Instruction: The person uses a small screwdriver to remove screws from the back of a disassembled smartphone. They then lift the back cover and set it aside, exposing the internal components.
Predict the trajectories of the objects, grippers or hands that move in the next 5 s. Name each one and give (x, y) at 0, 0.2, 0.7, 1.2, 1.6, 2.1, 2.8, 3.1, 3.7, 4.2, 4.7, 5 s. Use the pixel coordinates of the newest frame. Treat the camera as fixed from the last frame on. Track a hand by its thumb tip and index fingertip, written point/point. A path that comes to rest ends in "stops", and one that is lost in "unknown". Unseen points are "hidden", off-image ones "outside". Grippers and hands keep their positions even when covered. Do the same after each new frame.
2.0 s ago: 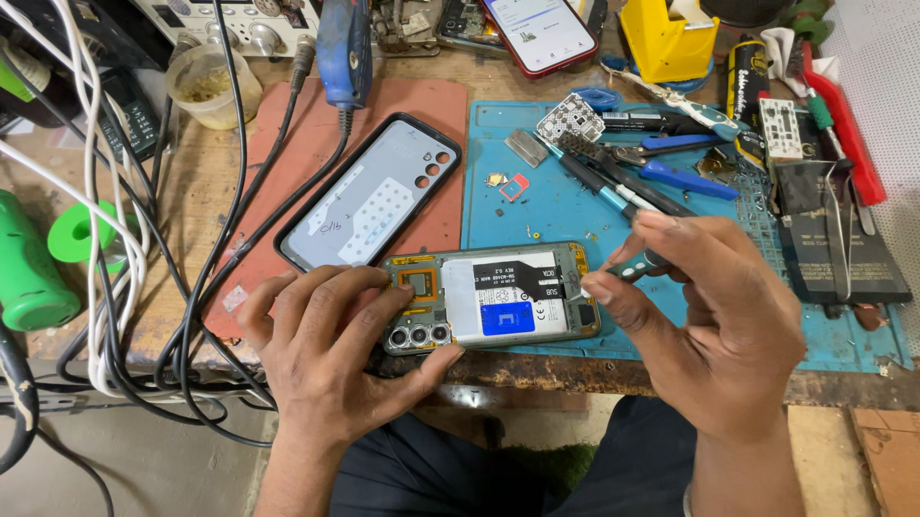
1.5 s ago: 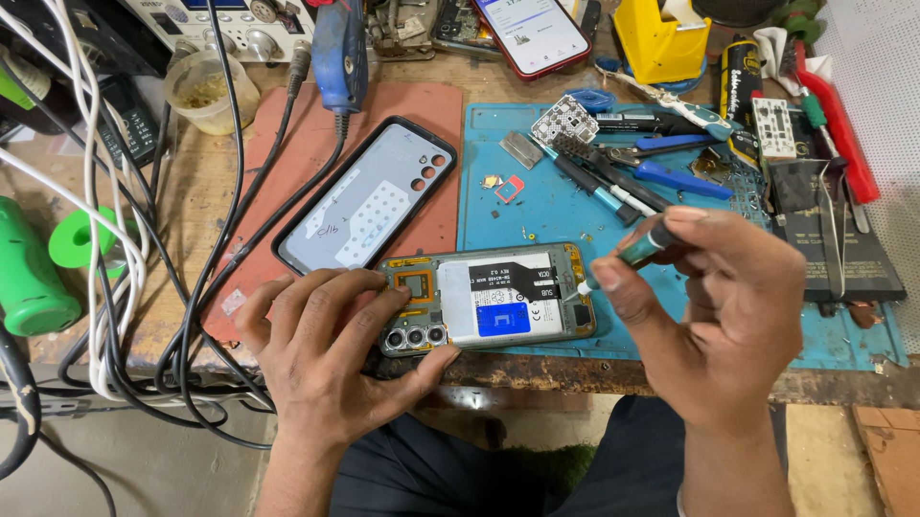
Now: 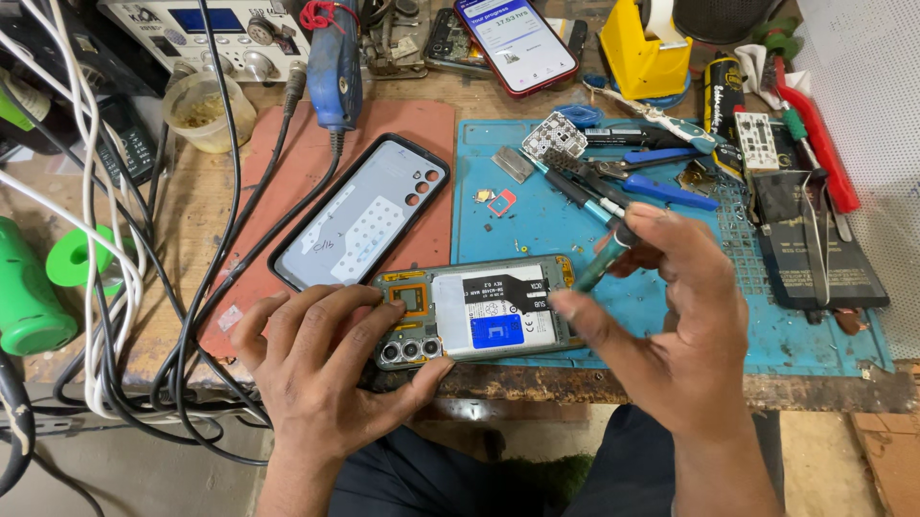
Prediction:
green precision screwdriver: (601, 261) (606, 259) (602, 260) (601, 259) (611, 260) (649, 246) (574, 289) (600, 279) (676, 248) (678, 250) (679, 248) (611, 284)
left hand: (440, 349)/(394, 309) (439, 349)/(393, 308) (438, 348)/(395, 309) (440, 350)/(396, 308) (440, 350)/(395, 312) (439, 350)/(396, 312) (439, 349)/(394, 309) (440, 352)/(394, 311) (536, 329)/(540, 315) (564, 323)/(555, 326) (542, 294)/(532, 283) (554, 248)/(555, 251)
right hand: (589, 290)/(652, 216) (578, 293)/(651, 205) (586, 291)/(648, 210) (578, 294)/(645, 210) (584, 298)/(646, 205) (627, 285)/(722, 178) (559, 319)/(606, 199) (568, 305)/(634, 186) (632, 250)/(707, 177) (639, 253)/(710, 175) (636, 253)/(702, 177) (577, 289)/(593, 248)

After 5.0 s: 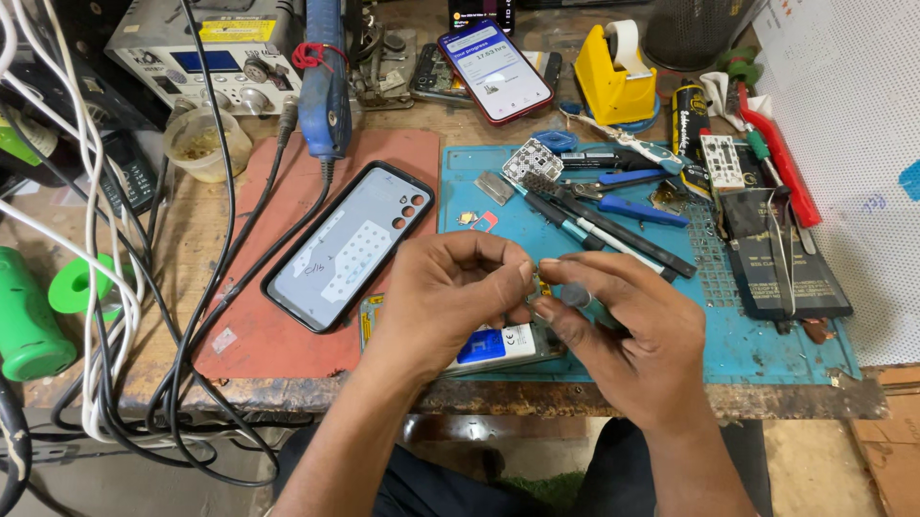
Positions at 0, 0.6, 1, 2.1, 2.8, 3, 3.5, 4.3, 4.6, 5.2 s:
green precision screwdriver: (581, 300) (637, 293) (634, 294) (606, 331) (678, 299) (684, 254) (602, 248) (584, 294) (571, 325) (560, 331)
opened smartphone with exposed battery: (469, 336) (469, 336) (469, 336) (469, 336) (469, 336) (469, 336) (469, 336) (440, 333) (436, 334) (438, 325)
tiny screw: (536, 277) (579, 271) (576, 274) (557, 284) (575, 324) hidden hidden hidden hidden hidden
left hand: (526, 267)/(529, 270) (557, 277)/(569, 289) (560, 287)/(566, 291) (537, 286)/(559, 291) (554, 323)/(561, 334) (491, 286)/(489, 288) (319, 267)/(310, 241) (474, 382)/(450, 332) (472, 381)/(451, 336) (458, 367)/(445, 327)
right hand: (550, 305)/(562, 266) (588, 279)/(599, 265) (584, 282)/(596, 267) (555, 304)/(565, 281) (578, 329)/(610, 284) (636, 296)/(654, 264) (584, 281)/(638, 216) (576, 318)/(634, 245) (555, 347)/(618, 286) (539, 358)/(590, 289)

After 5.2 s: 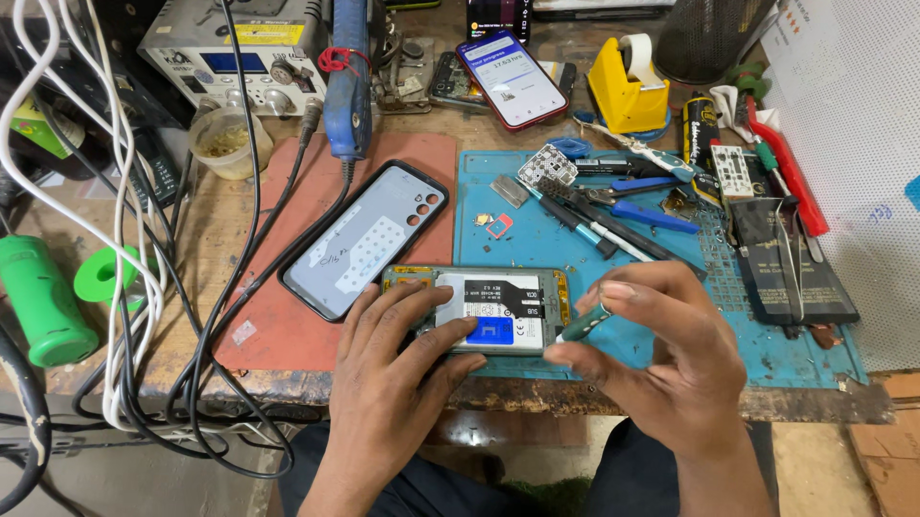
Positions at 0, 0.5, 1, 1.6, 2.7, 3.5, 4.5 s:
green precision screwdriver: (584, 325) (583, 313) (591, 302) (593, 306) (594, 295) (641, 290) (668, 278)
left hand: (478, 362)/(466, 322) (477, 358)/(468, 329) (476, 359)/(468, 330) (479, 361)/(470, 332) (533, 374)/(523, 338) (546, 363)/(551, 345) (543, 366)/(540, 357)
right hand: (561, 353)/(616, 283) (558, 347)/(602, 267) (572, 337)/(618, 263) (576, 342)/(620, 263) (581, 332)/(631, 248) (618, 322)/(715, 229) (640, 303)/(749, 225)

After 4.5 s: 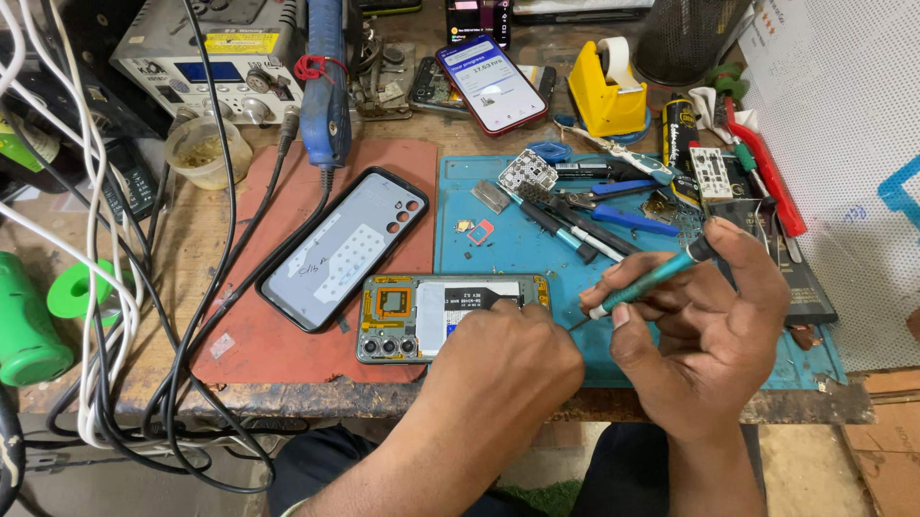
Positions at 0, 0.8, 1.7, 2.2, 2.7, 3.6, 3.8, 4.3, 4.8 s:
green precision screwdriver: (640, 286) (612, 286) (590, 301) (589, 323) (590, 320) (578, 324) stops
left hand: (522, 374)/(519, 366) (541, 382)/(517, 355) (329, 271)/(317, 265) (320, 270)/(311, 259) (296, 260)/(300, 237) (559, 363)/(560, 330) (560, 358)/(545, 341) (565, 354)/(540, 341) (566, 366)/(545, 334)
right hand: (614, 311)/(718, 233) (586, 326)/(667, 240) (573, 333)/(636, 241) (567, 348)/(607, 292) (567, 351)/(605, 280) (576, 342)/(603, 266) (560, 371)/(608, 282) (562, 369)/(610, 286) (565, 348)/(613, 275)

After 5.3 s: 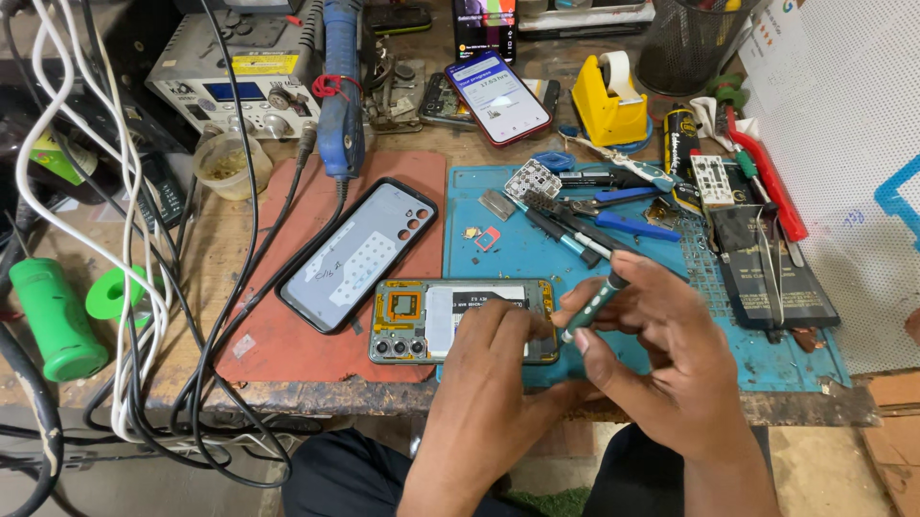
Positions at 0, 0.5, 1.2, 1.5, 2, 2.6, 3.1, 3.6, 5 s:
green precision screwdriver: (589, 307) (637, 290) (601, 280) (601, 278) (605, 274) (609, 271) (604, 272) (612, 265) (594, 276)
left hand: (574, 389)/(540, 339) (542, 380)/(544, 375) (543, 362)/(543, 350) (549, 375)/(541, 358) (552, 373)/(549, 346) (557, 371)/(553, 346) (537, 365)/(529, 366) (558, 368)/(559, 364) (323, 274)/(312, 265)
right hand: (578, 344)/(621, 258) (617, 322)/(696, 236) (583, 314)/(637, 235) (585, 317)/(640, 230) (584, 313)/(643, 228) (586, 310)/(648, 222) (587, 308)/(647, 217) (592, 301)/(657, 211) (574, 307)/(629, 229)

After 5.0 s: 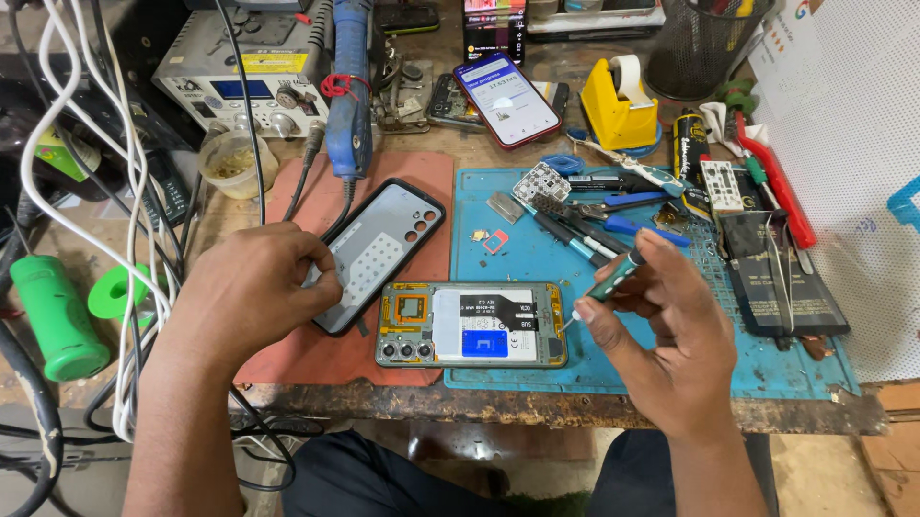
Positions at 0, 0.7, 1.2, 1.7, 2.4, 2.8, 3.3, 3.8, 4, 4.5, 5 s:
green precision screwdriver: (608, 283) (604, 293) (608, 279) (606, 285) (602, 288) (593, 294) (596, 290) (595, 296) (608, 284) (606, 283) (632, 280)
left hand: (332, 276)/(320, 267) (329, 277)/(320, 267) (495, 307)/(466, 317) (567, 334)/(569, 311) (565, 328)/(558, 315) (564, 336)/(564, 319) (567, 334)/(565, 319) (573, 329)/(556, 316) (574, 342)/(563, 308) (569, 335)/(562, 313) (572, 357)/(550, 306)
right hand: (587, 314)/(646, 237) (579, 318)/(629, 252) (580, 316)/(635, 240) (581, 316)/(633, 243) (574, 318)/(635, 249) (560, 338)/(629, 252) (582, 327)/(638, 249) (576, 333)/(638, 250) (584, 316)/(649, 243) (578, 318)/(646, 233) (603, 306)/(691, 238)

